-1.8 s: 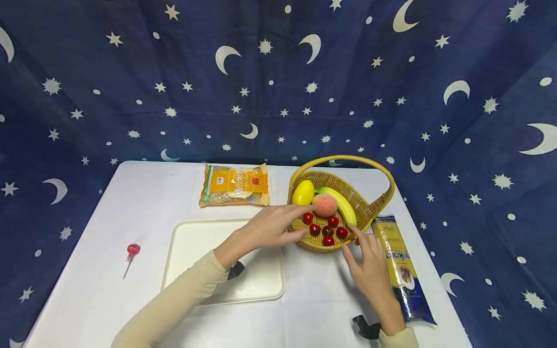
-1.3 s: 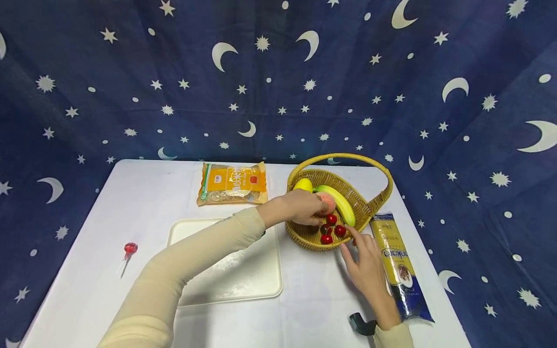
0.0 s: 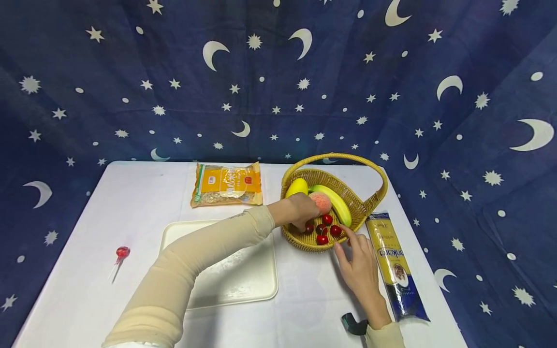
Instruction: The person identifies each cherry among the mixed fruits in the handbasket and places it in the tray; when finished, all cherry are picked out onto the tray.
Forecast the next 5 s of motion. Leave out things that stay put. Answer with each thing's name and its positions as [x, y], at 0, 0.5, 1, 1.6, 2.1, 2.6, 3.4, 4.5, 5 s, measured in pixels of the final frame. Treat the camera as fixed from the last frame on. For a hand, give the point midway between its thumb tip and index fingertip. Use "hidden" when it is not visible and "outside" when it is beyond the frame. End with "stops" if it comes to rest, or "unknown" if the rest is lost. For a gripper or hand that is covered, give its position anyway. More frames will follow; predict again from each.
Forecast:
red cherry: hidden [310, 219] [279, 214] [199, 236] [184, 243] stops
left hand: [307, 226] [312, 224] [287, 217] [207, 235] [190, 242] [189, 246] [192, 244] [249, 214] [296, 213]

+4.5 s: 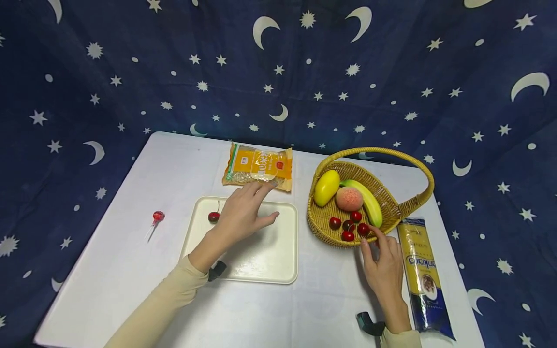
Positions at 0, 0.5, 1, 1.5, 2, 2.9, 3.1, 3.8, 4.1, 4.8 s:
red cherry: [335, 223] [335, 223] [335, 223] hidden hidden [346, 217] [343, 212] [304, 212] [272, 212] [217, 233]
left hand: [279, 199] [327, 205] [350, 220] [345, 225] [339, 225] [350, 223] [350, 218] [309, 215] [277, 214] [220, 236]

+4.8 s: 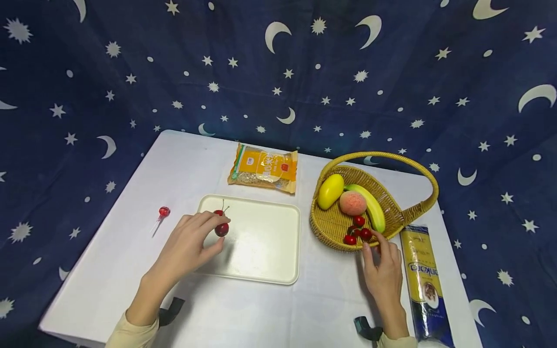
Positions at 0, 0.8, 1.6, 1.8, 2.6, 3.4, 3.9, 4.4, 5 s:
red cherry: [222, 229] [206, 246] stops
left hand: [225, 232] [209, 251] [219, 237] [230, 229] [312, 214] [366, 223] [358, 237] [353, 241] [354, 238]

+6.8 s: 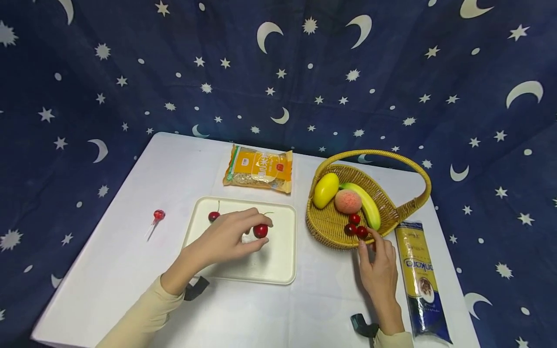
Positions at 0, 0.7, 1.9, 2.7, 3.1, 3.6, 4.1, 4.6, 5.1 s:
red cherry: [260, 230] [233, 241] [234, 252] hidden hidden hidden hidden hidden hidden
left hand: [270, 236] [241, 246] [243, 254] [282, 235] [312, 226] [350, 226] [362, 228] [360, 230] [354, 233]

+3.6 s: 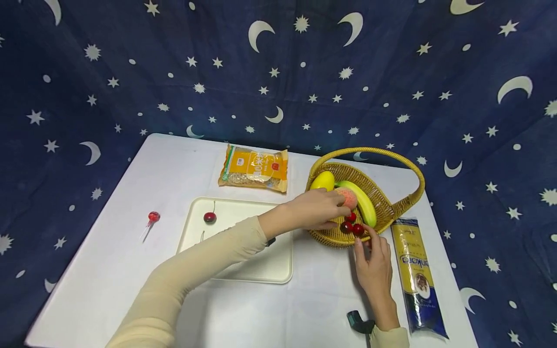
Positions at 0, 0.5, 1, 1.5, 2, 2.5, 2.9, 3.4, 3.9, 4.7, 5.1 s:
dark red cherry: [346, 227] hidden hidden hidden hidden hidden [361, 219] [359, 220] [312, 211] [268, 229] [264, 243]
left hand: [345, 224] [357, 225] [356, 227] [350, 230] [353, 229] [361, 229] [367, 226] [367, 225] [320, 217] [274, 233] [268, 248]

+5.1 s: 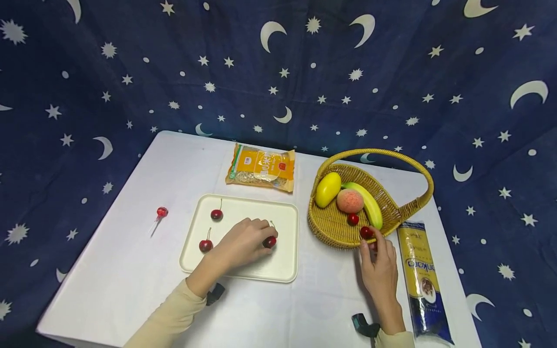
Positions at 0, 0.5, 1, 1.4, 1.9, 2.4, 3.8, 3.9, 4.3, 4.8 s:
dark red cherry: [270, 242] [265, 252] [265, 251] hidden hidden hidden hidden hidden hidden hidden
left hand: [274, 247] [268, 257] [274, 252] [290, 241] [328, 239] [361, 231] [360, 224] [360, 225] [361, 232] [365, 233]

